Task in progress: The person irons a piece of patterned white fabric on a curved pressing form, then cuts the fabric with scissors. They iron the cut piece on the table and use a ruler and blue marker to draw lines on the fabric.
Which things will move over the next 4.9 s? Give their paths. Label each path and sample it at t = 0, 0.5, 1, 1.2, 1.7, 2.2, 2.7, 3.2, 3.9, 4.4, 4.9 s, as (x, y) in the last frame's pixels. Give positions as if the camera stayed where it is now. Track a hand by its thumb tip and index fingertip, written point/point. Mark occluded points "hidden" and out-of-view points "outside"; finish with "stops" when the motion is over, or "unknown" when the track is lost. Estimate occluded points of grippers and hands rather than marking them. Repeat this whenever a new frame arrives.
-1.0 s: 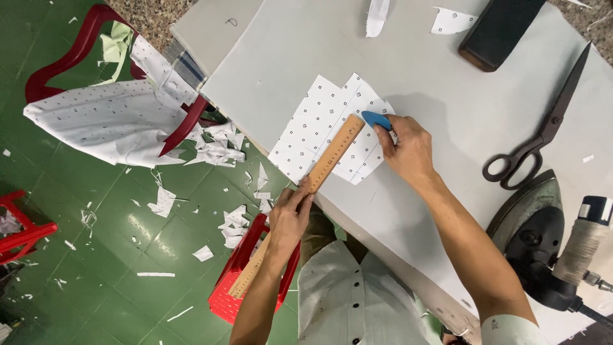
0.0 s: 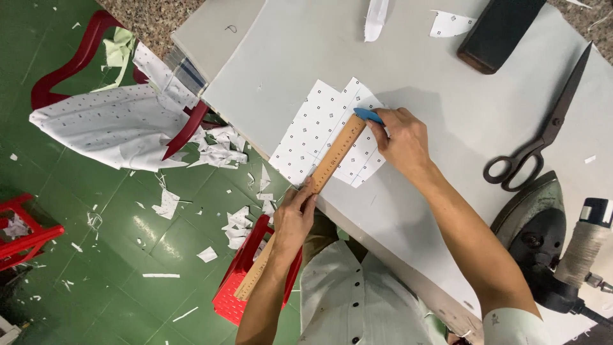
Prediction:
wooden ruler: (300, 207) (239, 193) (329, 99) (332, 92) (330, 94) (331, 95) (328, 96) (328, 96) (328, 95) (329, 91) (317, 76)
blue tailor's chalk marker: (369, 116) (438, 110) (412, 173) (385, 184) (360, 166) (337, 134) (338, 128) (339, 128) (339, 129) (403, 169) (398, 163)
left hand: (315, 197)/(313, 180) (247, 197)/(229, 180) (323, 108)/(332, 102) (333, 100)/(335, 99) (330, 102)/(332, 101) (329, 102)/(337, 101) (326, 103)/(340, 100) (324, 100)/(338, 100) (325, 103)/(341, 100) (328, 97)/(336, 96) (315, 86)/(329, 76)
right hand: (370, 120)/(374, 115) (434, 120)/(445, 113) (406, 177)/(419, 171) (382, 184)/(386, 181) (359, 163)/(358, 164) (336, 131)/(331, 135) (338, 124)/(332, 129) (338, 124)/(333, 129) (341, 124)/(336, 129) (404, 165)/(396, 170) (401, 160)/(393, 163)

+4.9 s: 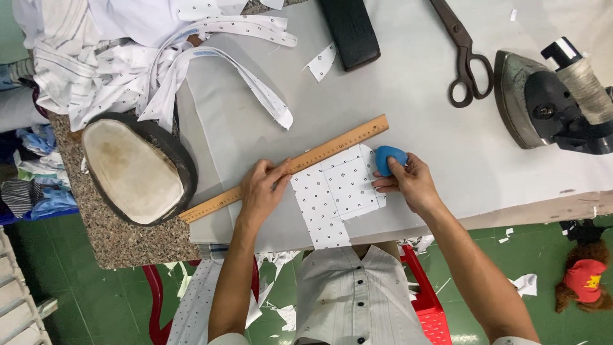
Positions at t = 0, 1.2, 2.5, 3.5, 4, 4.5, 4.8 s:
wooden ruler: (284, 170) (284, 166) (284, 164) (267, 178) (273, 304) (245, 316) (276, 232)
blue tailor's chalk marker: (390, 160) (354, 178) (322, 171) (390, 113) (408, 142) (409, 146) (413, 174)
left hand: (289, 176)/(290, 161) (292, 169)/(294, 162) (290, 166)/(296, 157) (272, 180)/(264, 169) (298, 300)/(292, 295) (249, 320)/(256, 301) (288, 231)/(285, 219)
right hand: (389, 158)/(388, 162) (352, 178)/(353, 179) (320, 170)/(322, 173) (389, 113)/(389, 117) (402, 143)/(406, 145) (406, 147)/(408, 148) (411, 176)/(413, 175)

